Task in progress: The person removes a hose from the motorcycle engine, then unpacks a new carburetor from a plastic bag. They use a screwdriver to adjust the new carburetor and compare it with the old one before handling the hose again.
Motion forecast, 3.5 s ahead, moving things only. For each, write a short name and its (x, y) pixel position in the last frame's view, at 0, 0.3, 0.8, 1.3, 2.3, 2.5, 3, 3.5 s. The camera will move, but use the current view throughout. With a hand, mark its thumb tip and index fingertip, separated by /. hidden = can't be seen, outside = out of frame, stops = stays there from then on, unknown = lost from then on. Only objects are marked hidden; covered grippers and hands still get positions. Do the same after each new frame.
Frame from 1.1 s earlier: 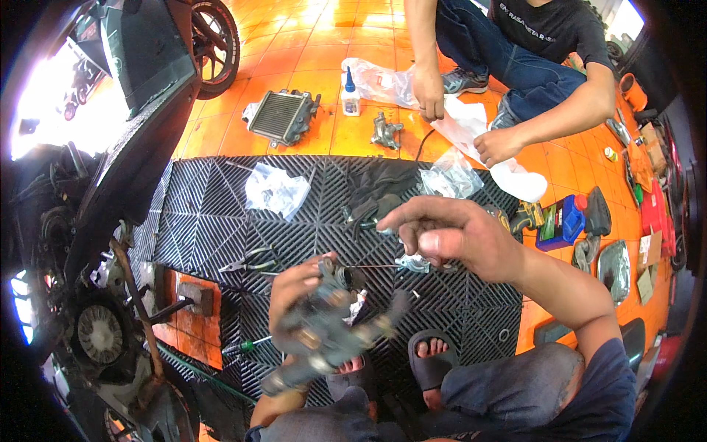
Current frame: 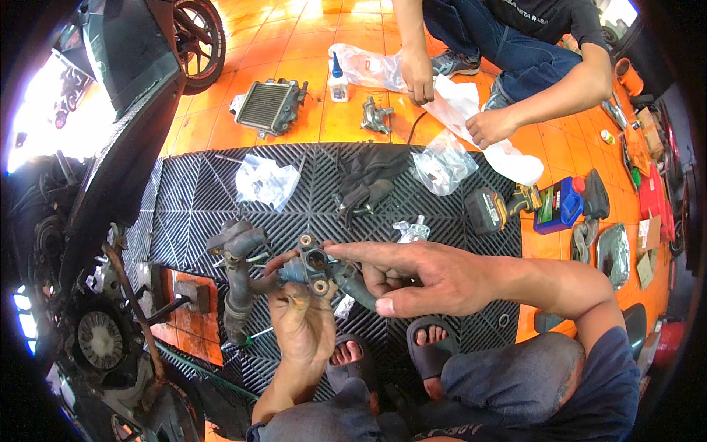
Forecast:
black coolant hose assembly with thermostat housing: (289, 273) (284, 273) (283, 279) (291, 297) (287, 306) (269, 274) (306, 266) (307, 266)
left hand: (291, 289)/(285, 253) (291, 292)/(277, 253) (300, 296)/(274, 259) (297, 313)/(271, 274) (309, 311)/(255, 300) (272, 292)/(256, 259) (287, 268)/(310, 260) (287, 263)/(314, 262)
right hand: (376, 313)/(336, 251) (377, 304)/(335, 254) (369, 312)/(332, 261) (362, 324)/(324, 266) (405, 332)/(322, 280) (398, 290)/(335, 231) (394, 282)/(328, 264) (394, 287)/(344, 269)

